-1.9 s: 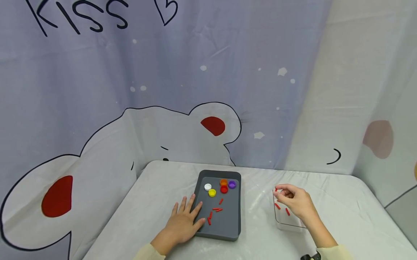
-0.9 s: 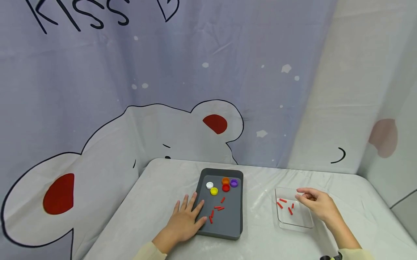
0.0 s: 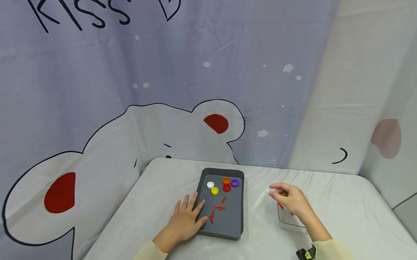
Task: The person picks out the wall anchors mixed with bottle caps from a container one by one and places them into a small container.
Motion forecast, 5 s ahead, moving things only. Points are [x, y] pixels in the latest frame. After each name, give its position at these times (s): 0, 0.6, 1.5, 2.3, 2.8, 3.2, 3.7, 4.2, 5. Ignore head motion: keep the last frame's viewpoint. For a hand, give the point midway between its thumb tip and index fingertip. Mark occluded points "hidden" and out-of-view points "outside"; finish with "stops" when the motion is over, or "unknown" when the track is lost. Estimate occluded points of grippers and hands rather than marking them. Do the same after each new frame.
right hand: [266, 189] [249, 190] [228, 193] [222, 198] [221, 200] [221, 200] [221, 200] [221, 200] [225, 194]

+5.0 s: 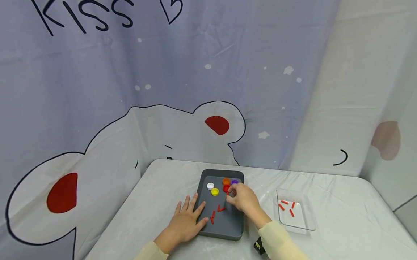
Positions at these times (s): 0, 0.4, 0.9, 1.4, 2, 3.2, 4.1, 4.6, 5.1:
red wall anchor: [228, 194] [240, 192] [260, 193] [277, 195] [286, 199] [283, 214] stops
right hand: [226, 195] [238, 193] [257, 194] [274, 195] [283, 200] [270, 196] [242, 196] [233, 200] [226, 204]

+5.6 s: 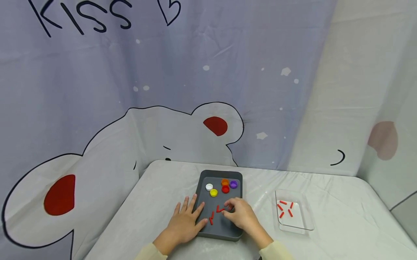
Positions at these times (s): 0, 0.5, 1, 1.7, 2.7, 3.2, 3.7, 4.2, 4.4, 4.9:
red wall anchor: [221, 210] [221, 210] [222, 210] [220, 210] [221, 208] [223, 207] [227, 199] [240, 197] [245, 196] [260, 197]
right hand: [221, 208] [220, 211] [220, 212] [219, 211] [219, 210] [221, 209] [225, 201] [237, 198] [242, 197] [257, 197]

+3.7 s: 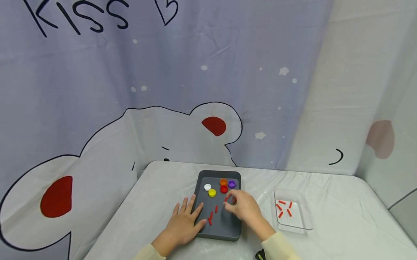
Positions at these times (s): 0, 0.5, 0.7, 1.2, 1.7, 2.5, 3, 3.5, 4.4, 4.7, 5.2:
red wall anchor: [225, 199] [239, 197] [244, 197] [259, 197] [276, 197] [291, 202] [284, 220] stops
right hand: [224, 201] [236, 198] [241, 197] [256, 197] [272, 198] [286, 202] [283, 202] [264, 198] [229, 199] [220, 201] [214, 205]

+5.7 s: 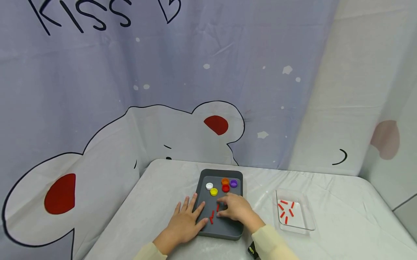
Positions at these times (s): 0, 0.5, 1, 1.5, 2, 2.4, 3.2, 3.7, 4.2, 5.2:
red wall anchor: [218, 208] [218, 207] [218, 207] [220, 206] [223, 201] [234, 197] [270, 194] [292, 201] [296, 207] hidden
right hand: [215, 207] [215, 207] [215, 207] [218, 207] [221, 202] [231, 198] [267, 195] [288, 201] [293, 207] [266, 204]

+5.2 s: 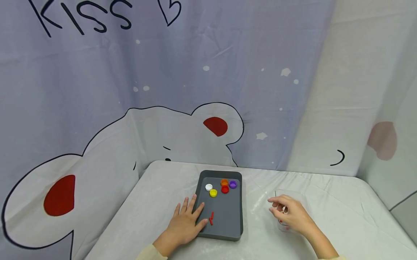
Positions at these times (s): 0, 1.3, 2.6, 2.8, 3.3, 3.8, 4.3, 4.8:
right hand: [265, 204] [217, 207] [211, 213] stops

